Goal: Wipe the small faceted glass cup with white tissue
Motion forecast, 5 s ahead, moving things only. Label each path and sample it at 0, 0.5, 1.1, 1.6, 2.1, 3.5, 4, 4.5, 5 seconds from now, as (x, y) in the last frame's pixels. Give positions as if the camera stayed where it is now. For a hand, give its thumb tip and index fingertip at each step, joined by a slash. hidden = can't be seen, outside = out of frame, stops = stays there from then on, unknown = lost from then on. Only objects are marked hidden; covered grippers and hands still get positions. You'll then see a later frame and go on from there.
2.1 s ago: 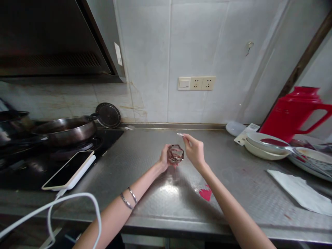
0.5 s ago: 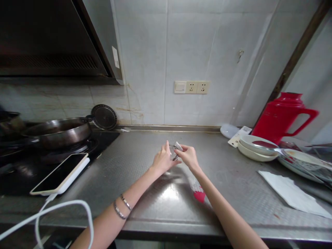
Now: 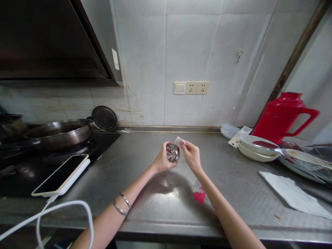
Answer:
small faceted glass cup: (172, 152) (166, 147) (171, 154) (174, 154) (171, 151) (169, 148) (173, 151) (169, 148) (170, 150)
small folded white tissue: (179, 140) (166, 152) (170, 149) (176, 142) (177, 141) (167, 151) (175, 143) (181, 143) hidden
left hand: (177, 163)/(172, 144) (174, 157)/(167, 142) (175, 163)/(177, 148) (178, 165)/(175, 145) (178, 160)/(173, 144) (177, 156)/(169, 144) (180, 158)/(172, 144) (173, 148)/(168, 143) (171, 144)/(178, 149)
right hand: (180, 143)/(176, 144) (172, 154)/(164, 152) (174, 154)/(166, 149) (179, 144)/(175, 144) (181, 144)/(176, 142) (172, 154)/(165, 152) (179, 145)/(175, 142) (184, 142)/(179, 142) (168, 158)/(171, 140)

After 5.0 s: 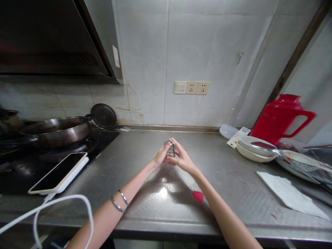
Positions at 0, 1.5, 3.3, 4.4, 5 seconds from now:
small faceted glass cup: (170, 149) (173, 156) hidden (167, 149) (167, 150)
small folded white tissue: hidden (173, 144) (167, 149) (174, 146) (165, 150)
left hand: (171, 143)/(177, 148) (176, 168)/(172, 147) unknown
right hand: (168, 157)/(171, 139) (176, 145)/(173, 150) (171, 152)/(164, 150) (177, 145)/(174, 144) (170, 154)/(163, 152)

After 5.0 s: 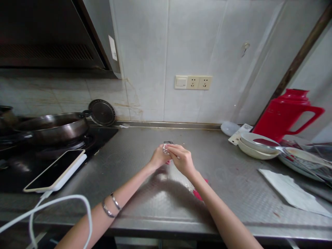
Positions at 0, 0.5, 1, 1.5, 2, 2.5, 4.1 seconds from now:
small folded white tissue: (165, 147) (170, 143) (174, 142) (172, 139) (175, 139) (178, 139) (167, 147)
left hand: (175, 156)/(173, 154) (180, 160)/(172, 148) (177, 154)/(170, 146) (177, 154)/(171, 143) (176, 165)/(168, 137) (177, 161)/(169, 141) (172, 162)/(170, 144)
right hand: (170, 151)/(163, 150) (175, 146)/(170, 144) (177, 144)/(173, 142) (171, 151)/(170, 139) (172, 145)/(169, 145) (179, 141)/(176, 141) (173, 149)/(166, 148)

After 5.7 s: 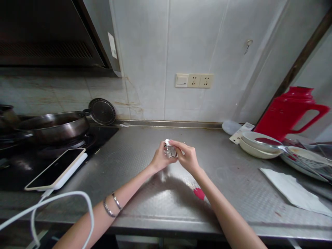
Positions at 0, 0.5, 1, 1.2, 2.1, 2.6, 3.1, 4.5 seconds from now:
small folded white tissue: (168, 142) (166, 144) (167, 145) (164, 149) (176, 140) (170, 140) (173, 140) (171, 144)
left hand: (178, 159)/(171, 145) (176, 157)/(169, 145) (176, 156)/(169, 146) (175, 157)/(168, 147) (177, 152)/(169, 146) (176, 151)/(172, 148) (179, 163)/(170, 140) (178, 163)/(173, 144)
right hand: (176, 147)/(169, 144) (177, 151)/(165, 147) (176, 150)/(165, 146) (173, 152)/(163, 149) (181, 141)/(178, 141) (174, 154)/(171, 142) (171, 155)/(172, 142) (179, 148)/(172, 145)

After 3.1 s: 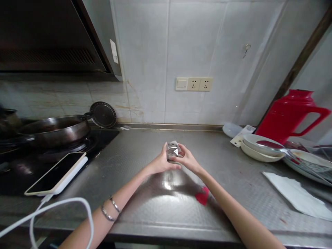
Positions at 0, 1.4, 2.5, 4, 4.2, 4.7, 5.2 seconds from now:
small folded white tissue: (174, 143) (172, 147) (169, 150) (170, 149) (168, 151) (169, 150) (165, 158)
left hand: (180, 167)/(171, 143) (179, 167)/(173, 148) (180, 166)/(177, 152) (181, 165)/(177, 155) (179, 161)/(176, 158) (180, 161)/(176, 155) (174, 162)/(169, 152)
right hand: (171, 158)/(172, 145) (180, 152)/(172, 149) (178, 155)/(168, 150) (179, 154)/(170, 150) (179, 157)/(169, 152) (180, 155)/(169, 151) (174, 162)/(164, 160)

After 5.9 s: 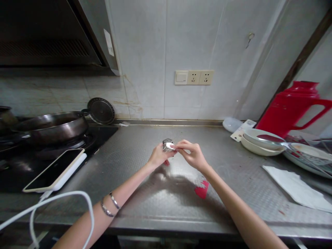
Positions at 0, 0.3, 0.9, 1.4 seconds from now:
small folded white tissue: (170, 146) (177, 137) (171, 137) hidden
left hand: (177, 151)/(171, 149) (179, 156)/(171, 146) (181, 157)/(171, 140) (180, 164)/(174, 139)
right hand: (177, 149)/(171, 149) (181, 140)/(179, 141) (172, 150)/(173, 138) (177, 141)/(173, 144)

